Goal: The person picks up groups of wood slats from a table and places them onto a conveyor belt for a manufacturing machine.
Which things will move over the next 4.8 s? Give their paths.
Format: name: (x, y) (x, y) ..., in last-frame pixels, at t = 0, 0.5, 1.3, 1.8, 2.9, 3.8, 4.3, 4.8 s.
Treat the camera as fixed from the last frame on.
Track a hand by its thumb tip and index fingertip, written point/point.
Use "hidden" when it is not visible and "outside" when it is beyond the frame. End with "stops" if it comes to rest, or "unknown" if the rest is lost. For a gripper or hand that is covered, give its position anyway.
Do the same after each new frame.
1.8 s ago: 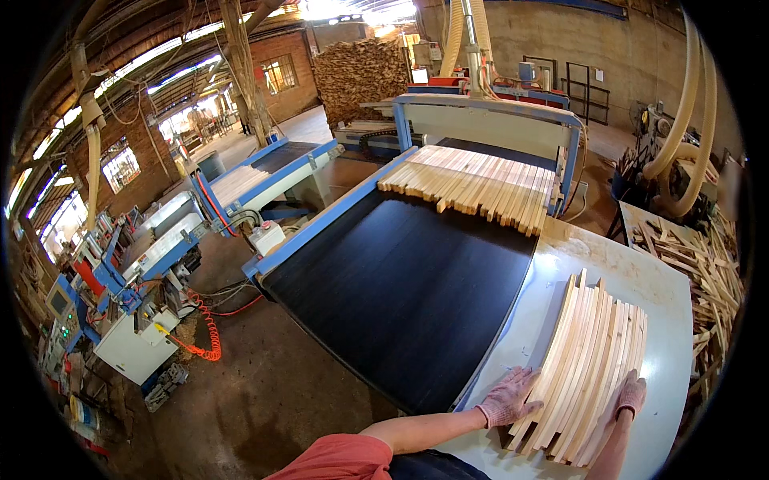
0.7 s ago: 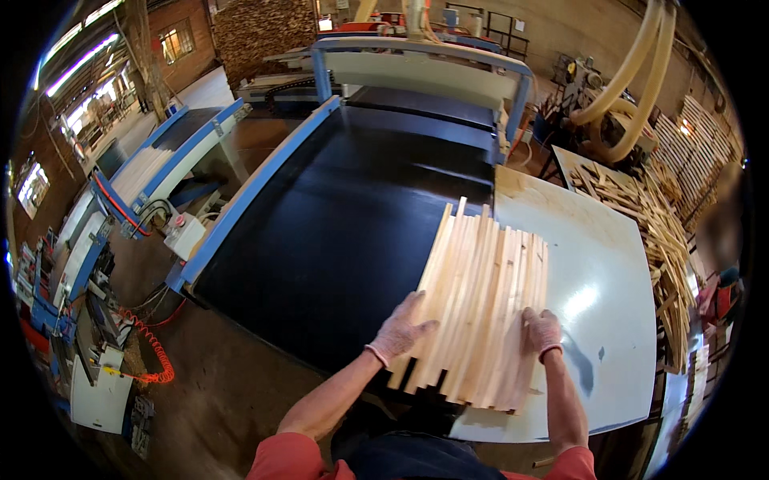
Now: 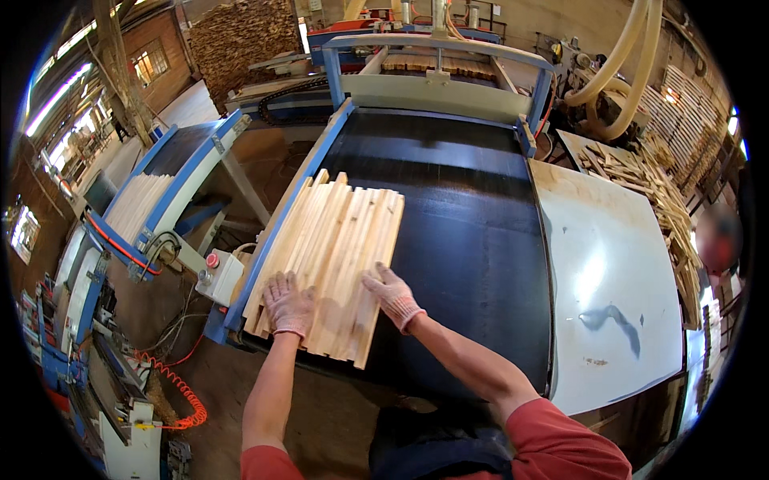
bundle of pale wood slats: (327, 266) (358, 265) stops
left hand: (313, 290)/(287, 272) (357, 297)/(354, 273) (505, 427)/(495, 423) (552, 419)/(539, 421) outside outside outside outside
right hand: (364, 275)/(375, 267) (415, 365)/(402, 351) outside outside unknown

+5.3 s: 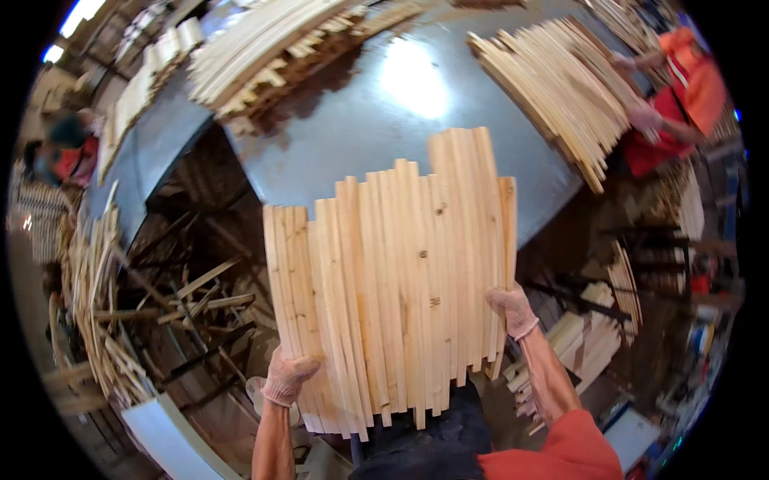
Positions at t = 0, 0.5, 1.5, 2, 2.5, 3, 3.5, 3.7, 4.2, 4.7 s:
wide bundle of knotty wood slats: (390, 288) (271, 393) outside outside outside outside outside stops
single wood slat: (507, 270) (329, 388) outside outside outside outside outside outside outside outside
left hand: (316, 356)/(314, 339) (276, 475)/(262, 453) outside outside outside outside outside unknown
right hand: (488, 293)/(485, 277) (368, 337)/(357, 309) outside outside outside outside outside outside outside outside

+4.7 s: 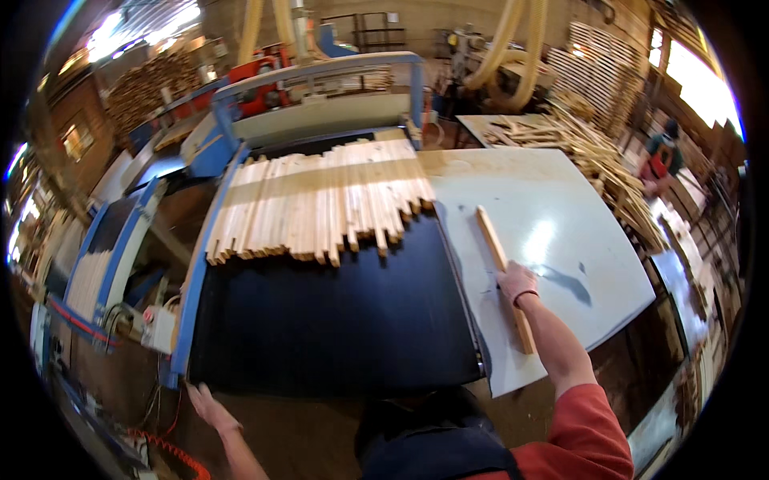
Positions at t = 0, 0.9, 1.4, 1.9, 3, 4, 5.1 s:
single wood slat: (506, 276) (507, 297) (507, 297) hidden hidden hidden hidden
left hand: (200, 386)/(190, 380) (406, 437)/(402, 445) (502, 416)/(488, 418) (548, 385)/(537, 386) (645, 326)/(641, 323) (706, 294)/(706, 286) (713, 351)/(711, 354)
right hand: (503, 272)/(511, 273) (572, 373)/(573, 362) outside (564, 479)/(562, 479) (669, 376)/(664, 380) (676, 355)/(669, 363) (679, 352)/(672, 358)

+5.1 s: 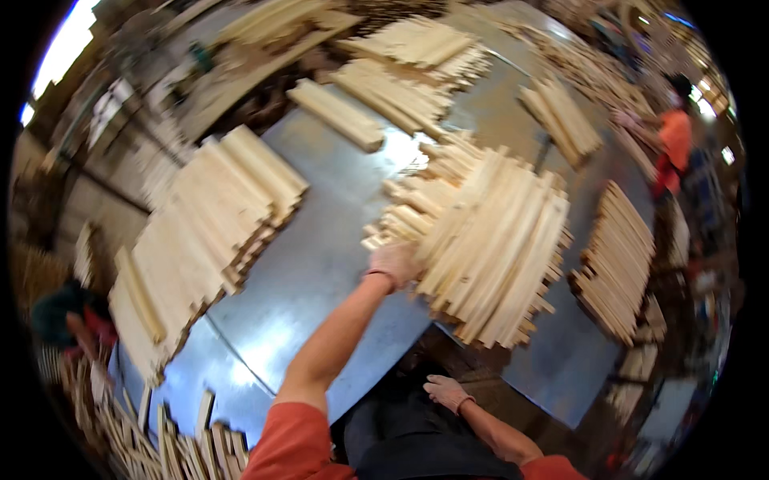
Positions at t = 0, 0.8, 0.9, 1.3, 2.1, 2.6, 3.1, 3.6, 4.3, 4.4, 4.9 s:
layered bundle of wood slats: (240, 192) (240, 192) (240, 192) (236, 198) (241, 205) (273, 255) (330, 334) (348, 355) (358, 380) (363, 385) (364, 386)
left hand: (431, 261)/(422, 244) (257, 300)/(246, 302) (252, 292)/(245, 294) (249, 288)/(244, 292) (258, 287)/(233, 275) (280, 360)/(260, 340) (342, 434)/(323, 421) (339, 437)/(318, 420) (340, 421)/(322, 418) (349, 427)/(332, 424) (348, 423)/(349, 414)
right hand: (424, 385)/(425, 379) (323, 262)/(331, 253) (316, 225)/(329, 211) (305, 186)/(319, 176) (306, 181)/(316, 170) (349, 266)/(372, 254) (416, 351)/(432, 332) (422, 346)/(426, 319) (437, 345)/(431, 330) (440, 348)/(434, 336) (429, 352)/(426, 348)

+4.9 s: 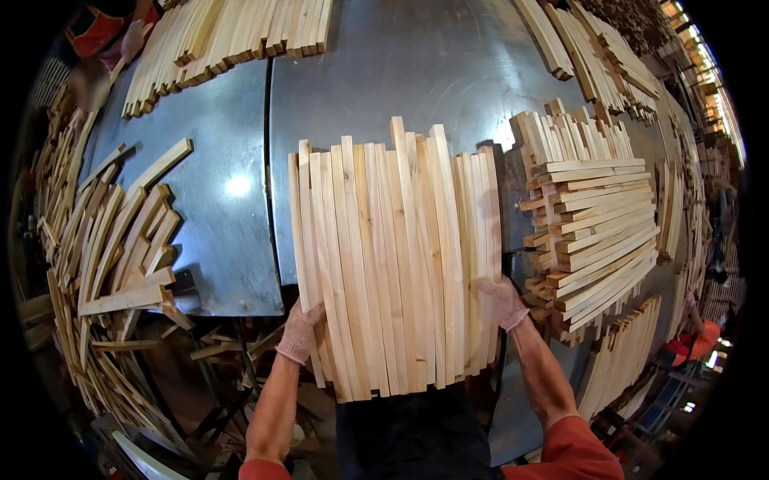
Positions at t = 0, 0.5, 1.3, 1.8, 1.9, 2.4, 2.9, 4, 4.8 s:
layered bundle of wood slats: (396, 264) (383, 306) outside outside outside outside outside outside outside
left hand: (322, 301)/(327, 291) (317, 343)/(323, 336) outside outside outside outside outside outside outside
right hand: (480, 283)/(472, 277) (483, 299)/(476, 290) outside/(248, 466) outside outside outside outside outside outside

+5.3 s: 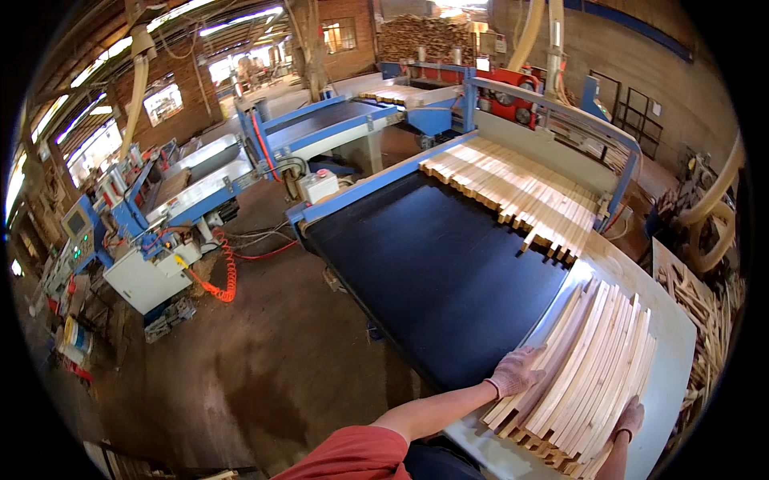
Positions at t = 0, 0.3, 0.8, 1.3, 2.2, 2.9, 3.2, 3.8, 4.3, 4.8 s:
layered bundle of wood slats: (583, 374) (583, 374) (583, 374) (583, 374) (583, 374) (583, 374) (583, 374) (602, 376) (613, 379) (616, 354)
left hand: (542, 372)/(542, 345) (541, 370)/(542, 343) (541, 371)/(541, 344) (541, 371)/(541, 344) (542, 371)/(543, 342) (541, 369)/(542, 342) (545, 373)/(544, 346) (533, 367)/(536, 346) (575, 365)/(562, 343) (570, 365)/(569, 335)
right hand: (638, 396)/(634, 407) (638, 393)/(633, 404) (638, 394)/(633, 403) (638, 392)/(634, 403) (639, 391)/(635, 406) (639, 391)/(635, 406) (640, 395)/(637, 404) (629, 400)/(629, 407) (617, 373)/(612, 394) (614, 366)/(614, 387)

